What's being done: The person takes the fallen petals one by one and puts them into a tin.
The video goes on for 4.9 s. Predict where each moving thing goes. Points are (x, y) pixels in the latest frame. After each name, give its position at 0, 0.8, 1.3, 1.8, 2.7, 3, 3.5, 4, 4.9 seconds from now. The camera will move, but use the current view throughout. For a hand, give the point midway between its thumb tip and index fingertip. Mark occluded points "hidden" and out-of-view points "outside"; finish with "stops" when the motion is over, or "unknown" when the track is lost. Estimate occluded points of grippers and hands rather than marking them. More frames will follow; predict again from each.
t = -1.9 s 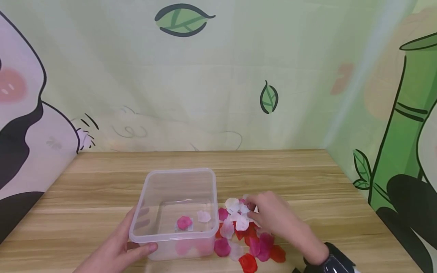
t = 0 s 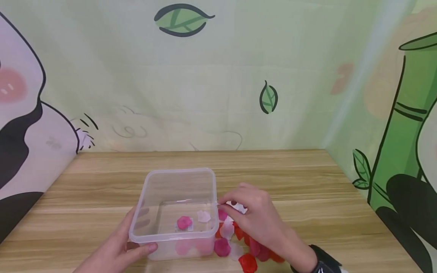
white fabric petal: (218, 204) (207, 241) stops
pink fabric petal: (255, 248) (255, 248) (255, 248) (255, 248) (253, 245) (250, 240) (239, 220) (231, 210) (218, 204)
right hand: (216, 202) (214, 202) (229, 209) (242, 228) (246, 230) (243, 224) (239, 212) (234, 205) (223, 201)

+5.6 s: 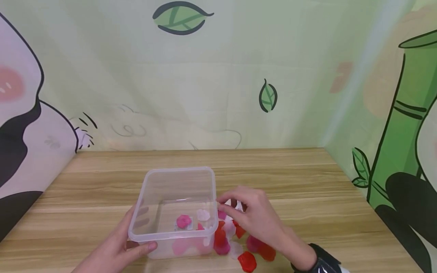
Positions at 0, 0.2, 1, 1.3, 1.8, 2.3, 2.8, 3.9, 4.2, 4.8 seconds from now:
magenta fabric petal: (254, 243) (254, 243) (254, 243) (256, 241) (255, 239) (249, 221) (234, 203) (206, 209) (162, 230) (162, 230)
right hand: (216, 200) (220, 201) (251, 220) (253, 224) (252, 221) (246, 212) (235, 199) (212, 204) (216, 202) (230, 214)

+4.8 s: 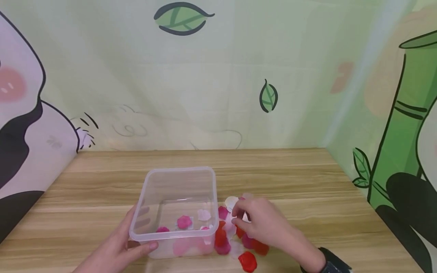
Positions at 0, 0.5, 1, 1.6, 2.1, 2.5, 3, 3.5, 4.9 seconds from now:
red fabric petal: (248, 262) (248, 262) (248, 262) (249, 259) (250, 257) (249, 256) (248, 253) (243, 238) (218, 200)
right hand: (230, 214) (240, 237) (241, 247) (242, 246) (241, 237) (243, 243) (242, 236) (239, 226) (222, 198)

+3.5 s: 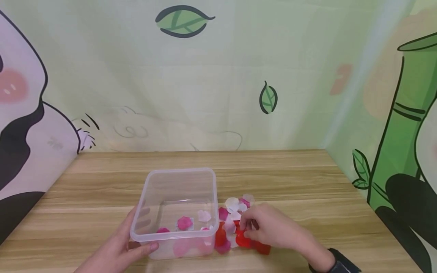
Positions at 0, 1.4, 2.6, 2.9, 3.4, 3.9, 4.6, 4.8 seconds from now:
red fabric petal: (243, 239) (218, 200) (197, 230) stops
right hand: (239, 227) (222, 198) (219, 201) (223, 199) (237, 200) (246, 204) stops

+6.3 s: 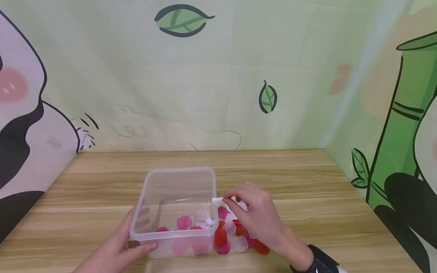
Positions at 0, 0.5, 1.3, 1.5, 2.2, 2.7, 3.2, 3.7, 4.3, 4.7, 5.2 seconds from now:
white fabric petal: (217, 201) (208, 214) (203, 216) (203, 216) (203, 216) (203, 216) (203, 216) (203, 216) (203, 216) hidden hidden
white fabric petal: hidden hidden (246, 218) (246, 218) (246, 218) (242, 209) (234, 198) (219, 198) (210, 207) (198, 214) (198, 214)
right hand: (220, 196) (211, 204) (233, 196) (239, 200) (242, 209) (240, 202) (235, 192) (224, 195) (215, 202) (225, 193) (244, 196)

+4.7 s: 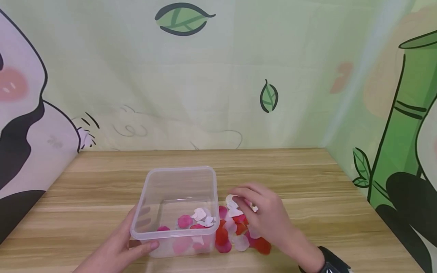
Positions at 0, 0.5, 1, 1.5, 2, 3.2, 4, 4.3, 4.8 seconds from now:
white fabric petal: (259, 220) (259, 220) (258, 218) (259, 221) (253, 211) (222, 197) (206, 239) stops
right hand: (226, 192) (245, 196) (252, 210) (254, 211) (250, 202) (224, 195) (221, 201) (226, 205) (245, 219)

